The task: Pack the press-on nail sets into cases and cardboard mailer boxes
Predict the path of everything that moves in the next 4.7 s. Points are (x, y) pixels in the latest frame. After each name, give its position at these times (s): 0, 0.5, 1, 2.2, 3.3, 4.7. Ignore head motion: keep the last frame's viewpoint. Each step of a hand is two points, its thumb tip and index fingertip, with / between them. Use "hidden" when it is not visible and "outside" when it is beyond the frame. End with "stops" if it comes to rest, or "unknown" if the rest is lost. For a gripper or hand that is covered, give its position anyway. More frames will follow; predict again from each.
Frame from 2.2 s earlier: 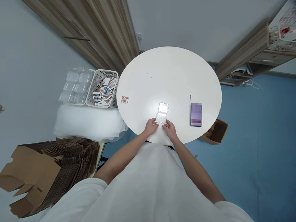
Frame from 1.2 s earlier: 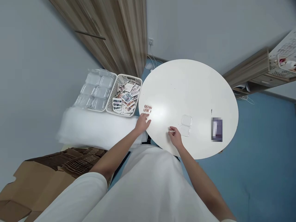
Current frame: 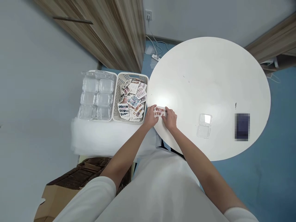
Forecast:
clear plastic hinged case: (204, 129) (204, 129) (204, 129) (204, 129) (204, 128) (229, 148)
card of red press-on nails: (160, 112) (179, 123) (204, 136) (203, 132) (203, 131) (229, 153)
left hand: (157, 117)/(157, 106) (173, 127)/(175, 116) (198, 141)/(200, 130) (197, 136)/(200, 126) (197, 135)/(194, 128) (223, 152)/(220, 149)
right hand: (164, 116)/(165, 107) (181, 129)/(185, 116) (204, 142)/(206, 131) (205, 136)/(206, 127) (208, 137)/(208, 127) (236, 155)/(230, 141)

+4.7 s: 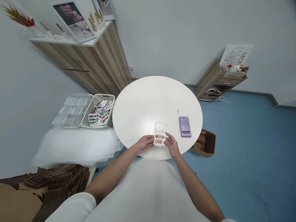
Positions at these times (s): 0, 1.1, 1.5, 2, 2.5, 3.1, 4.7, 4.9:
clear plastic hinged case: (160, 136) (162, 139) (161, 140) (162, 138) (164, 137) (165, 136) (118, 119) (118, 119)
card of red press-on nails: (160, 139) (161, 142) (160, 140) (162, 138) (164, 137) (165, 136) (119, 120) (118, 120)
left hand: (155, 138)/(156, 139) (156, 140)/(157, 142) (155, 139)/(156, 139) (158, 140)/(158, 137) (161, 141)/(161, 141) (161, 142)/(159, 134) (118, 124)/(115, 120) (117, 124)/(115, 121)
right hand: (165, 141)/(166, 134) (169, 135)/(168, 133) (167, 138)/(166, 135) (169, 137)/(167, 133) (168, 141)/(169, 137) (169, 139)/(170, 132) (121, 123)/(125, 118) (121, 123)/(125, 119)

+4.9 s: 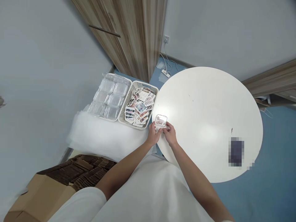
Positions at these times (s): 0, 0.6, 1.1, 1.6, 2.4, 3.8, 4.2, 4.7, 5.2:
white foam wrap sheet: hidden hidden hidden hidden (105, 137) (108, 139) (102, 140) (139, 124) (201, 134)
left hand: (161, 129)/(155, 121) (160, 127)/(155, 120) (157, 143)/(152, 136) (131, 154)/(128, 149) (122, 145)/(121, 142) (116, 152)/(120, 150) (120, 151)/(114, 149) (141, 146)/(130, 142) (183, 148)/(176, 138)
right hand: (164, 129)/(167, 121) (163, 127)/(166, 120) (170, 144)/(169, 137) (140, 157)/(138, 150) (124, 146)/(120, 138) (120, 149)/(121, 137) (124, 145)/(118, 144) (161, 143)/(158, 135) (211, 154)/(210, 145)

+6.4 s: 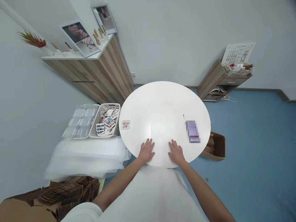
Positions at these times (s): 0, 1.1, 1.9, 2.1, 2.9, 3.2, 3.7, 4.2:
clear plastic hinged case: (126, 125) (126, 125) (126, 125) (127, 126) (164, 142) (163, 143) stops
card of red press-on nails: (126, 125) (126, 125) (126, 125) (126, 126) (164, 142) stops
white foam wrap sheet: (162, 131) (162, 131) (162, 131) (162, 131) (162, 131) (162, 131) (162, 131) (162, 143)
left hand: (154, 152)/(155, 144) (153, 152)/(154, 143) (128, 132)/(121, 126) (128, 133)/(123, 126) (162, 154)/(162, 145) (161, 155)/(161, 145) (157, 162)/(157, 150) (152, 154)/(155, 153)
right hand: (171, 153)/(169, 143) (169, 151)/(168, 143) (125, 132)/(131, 125) (124, 131)/(129, 126) (170, 151)/(168, 145) (170, 153)/(167, 146) (165, 152)/(165, 154) (166, 161)/(166, 154)

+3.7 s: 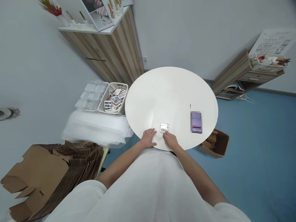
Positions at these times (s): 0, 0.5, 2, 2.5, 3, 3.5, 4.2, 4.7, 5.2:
left hand: (155, 144)/(157, 133) (152, 136)/(155, 136) (158, 140)/(161, 136) (157, 140)/(158, 137) (156, 131)/(158, 129) (155, 127)/(153, 129) (153, 128)/(150, 130) (156, 132)/(160, 127) (160, 143)/(166, 135)
right hand: (165, 137)/(164, 138) (164, 145)/(165, 139) (163, 141)/(163, 137) (162, 142)/(162, 140) (165, 132)/(167, 128) (170, 131)/(168, 129) (172, 132)/(172, 129) (176, 136)/(180, 132) (173, 134)/(176, 131)

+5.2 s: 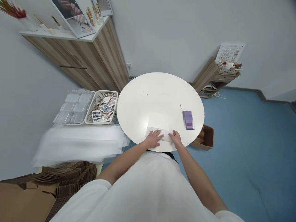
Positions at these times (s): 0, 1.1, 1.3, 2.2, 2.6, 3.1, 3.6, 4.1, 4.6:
white foam wrap sheet: (160, 131) (157, 126) (157, 126) (155, 127) (153, 128) (154, 128) stops
left hand: (160, 145)/(164, 136) (160, 143)/(162, 130) (160, 146)/(164, 136) (147, 137)/(144, 132) (148, 135)/(145, 134) (149, 136)/(146, 138) (156, 143)/(156, 139) (153, 140)/(155, 134) (154, 142)/(155, 133)
right hand: (170, 134)/(172, 130) (163, 133)/(163, 133) (163, 134)/(161, 133) (162, 138)/(161, 131) (161, 140)/(159, 132) (160, 140)/(159, 133) (159, 137)/(157, 133) (159, 138)/(158, 132) (159, 144)/(155, 133)

